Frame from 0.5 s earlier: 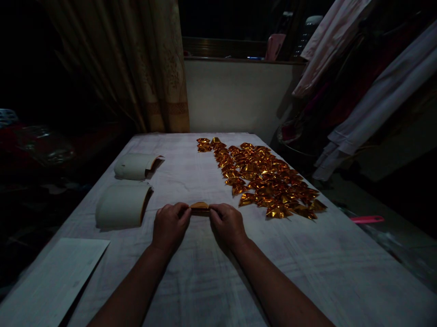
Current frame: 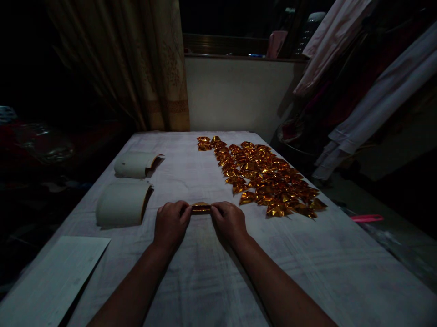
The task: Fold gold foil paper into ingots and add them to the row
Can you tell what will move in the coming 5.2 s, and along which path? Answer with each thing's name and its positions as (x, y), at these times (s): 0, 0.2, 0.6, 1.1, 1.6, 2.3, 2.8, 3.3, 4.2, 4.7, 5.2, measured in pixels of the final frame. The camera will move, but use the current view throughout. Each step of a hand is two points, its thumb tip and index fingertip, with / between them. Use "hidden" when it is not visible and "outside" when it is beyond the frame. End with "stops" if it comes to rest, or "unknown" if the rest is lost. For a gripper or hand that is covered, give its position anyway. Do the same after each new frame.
gold foil ingot: (201, 208) (202, 208) (201, 209) (197, 209) (199, 207) (200, 184) (207, 167) (197, 161) (196, 148) (191, 140) (190, 141)
left hand: (190, 207)/(188, 211) (190, 207)/(188, 212) (190, 207)/(188, 212) (189, 207)/(188, 212) (188, 206)/(186, 211) (172, 193)/(177, 205) (164, 190)/(172, 202) stops
right hand: (214, 207)/(209, 209) (213, 207)/(209, 210) (213, 207)/(209, 211) (209, 210)/(205, 212) (211, 208)/(210, 211) (214, 184)/(213, 188) (214, 158)/(214, 161) (205, 157)/(205, 158) (205, 148)/(206, 149) (199, 139)/(200, 141) unknown

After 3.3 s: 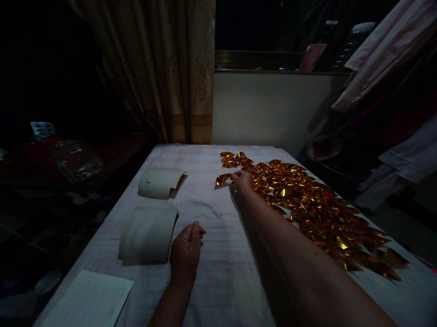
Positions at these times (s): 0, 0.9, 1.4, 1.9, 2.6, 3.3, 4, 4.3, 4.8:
gold foil ingot: (223, 180) (222, 165) (215, 155) (215, 156) stops
gold foil paper sheet: hidden hidden hidden hidden hidden hidden (150, 228) (150, 232) (174, 239)
left hand: (197, 222)/(203, 236) (195, 223)/(202, 236) (193, 223)/(202, 239) (194, 223)/(202, 239) (195, 223)/(202, 233) (174, 238)/(151, 219) (159, 255)/(151, 235) (150, 254)/(152, 255) (159, 238)/(155, 232)
right hand: (232, 176)/(231, 176) (232, 167)/(232, 167) (223, 154)/(225, 156) unknown

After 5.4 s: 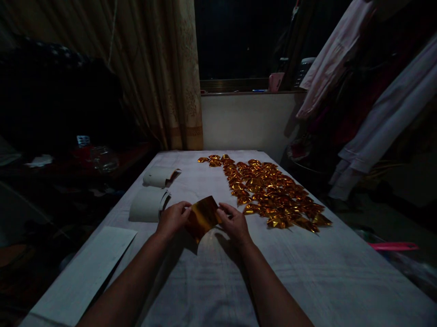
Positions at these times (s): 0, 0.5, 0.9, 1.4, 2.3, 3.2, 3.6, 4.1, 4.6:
gold foil paper sheet: (203, 218) (203, 210) (195, 237) (199, 242) (203, 234) (204, 236) (201, 238) (201, 240) (198, 230)
left hand: (189, 208)/(192, 208) (188, 199)/(193, 201) (189, 223)/(196, 220) (194, 218)/(205, 223) (196, 233)/(195, 221) (191, 234)/(193, 234) (191, 236)/(194, 229) (193, 235)/(195, 223) (192, 221)/(189, 225)
right hand: (219, 208)/(217, 206) (215, 219)/(210, 218) (201, 247)/(200, 249) (208, 237)/(206, 240) (208, 227)/(209, 221) (209, 231)/(208, 223) (207, 234)/(206, 225) (208, 234)/(206, 230) (206, 229)/(203, 220)

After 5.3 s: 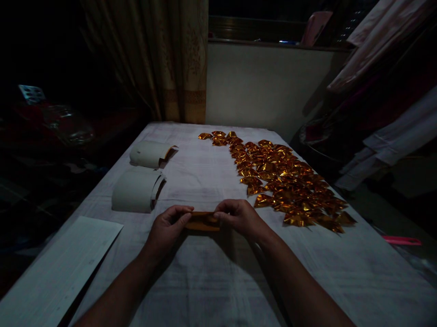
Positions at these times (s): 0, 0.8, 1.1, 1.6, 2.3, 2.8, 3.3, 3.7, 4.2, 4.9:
gold foil paper sheet: (203, 222) (203, 220) (202, 223) (202, 225) (196, 240) (197, 239) (203, 237) (202, 236) (208, 211) (211, 211)
gold foil paper sheet: hidden hidden hidden hidden hidden hidden (177, 245) (177, 244) (137, 142) (140, 170)
left hand: (194, 214)/(190, 214) (195, 213)/(190, 215) (194, 213)/(189, 218) (191, 210)/(190, 215) (189, 210)/(183, 215) (186, 210)/(181, 217) (187, 211)/(180, 220) (186, 211)/(178, 219) (124, 151)/(124, 148) (141, 215)/(147, 189)
right hand: (215, 216)/(214, 218) (216, 214)/(214, 216) (217, 214)/(216, 217) (218, 212)/(215, 216) (219, 211)/(213, 206) (216, 213)/(212, 199) (221, 203)/(220, 205) (215, 210)/(214, 199) (227, 200)/(228, 198) (232, 200)/(232, 192)

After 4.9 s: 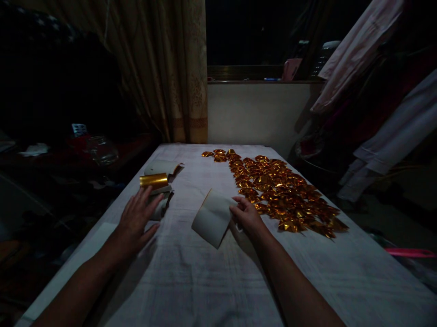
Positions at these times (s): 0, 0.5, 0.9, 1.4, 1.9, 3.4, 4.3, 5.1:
gold foil paper sheet: (213, 218) (218, 221) (217, 219) (216, 226) (215, 226) (213, 228) (211, 229) (211, 232)
left hand: (155, 220)/(161, 197) (198, 221)/(210, 221) (203, 222)/(206, 221) (208, 222)/(204, 224) (204, 222)/(200, 224) (201, 220)/(197, 225) (200, 219)/(197, 224) (199, 219)/(198, 213)
right hand: (230, 207)/(231, 201) (231, 207)/(232, 202) (228, 210)/(228, 207) (228, 216)/(225, 216) (224, 219)/(226, 225) (223, 218)/(223, 221) (223, 218)/(224, 228) (225, 220)/(226, 231)

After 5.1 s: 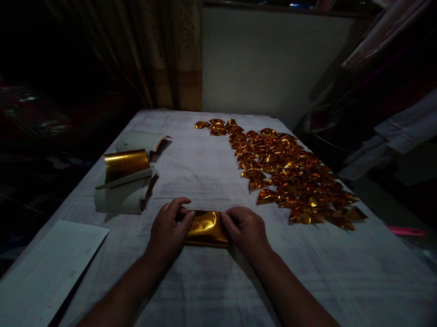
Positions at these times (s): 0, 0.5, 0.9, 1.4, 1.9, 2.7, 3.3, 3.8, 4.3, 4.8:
gold foil paper sheet: (206, 228) (208, 227) (210, 226) (207, 225) (205, 226) (213, 224) (208, 224) (207, 224) (212, 225) (211, 193)
left hand: (191, 212)/(189, 203) (193, 213)/(195, 206) (193, 220)/(201, 216) (197, 228)/(200, 216) (202, 234)/(201, 217) (214, 237)/(203, 218) (193, 241)/(198, 213) (199, 228)/(194, 211) (197, 228)/(201, 214) (202, 205)/(207, 194)
right hand: (224, 213)/(225, 224) (223, 212)/(225, 221) (224, 213)/(222, 208) (212, 222)/(214, 221) (207, 242)/(211, 219) (225, 241)/(216, 218) (226, 238)/(215, 216) (224, 230)/(219, 221) (224, 227)/(216, 210) (225, 192)/(221, 181)

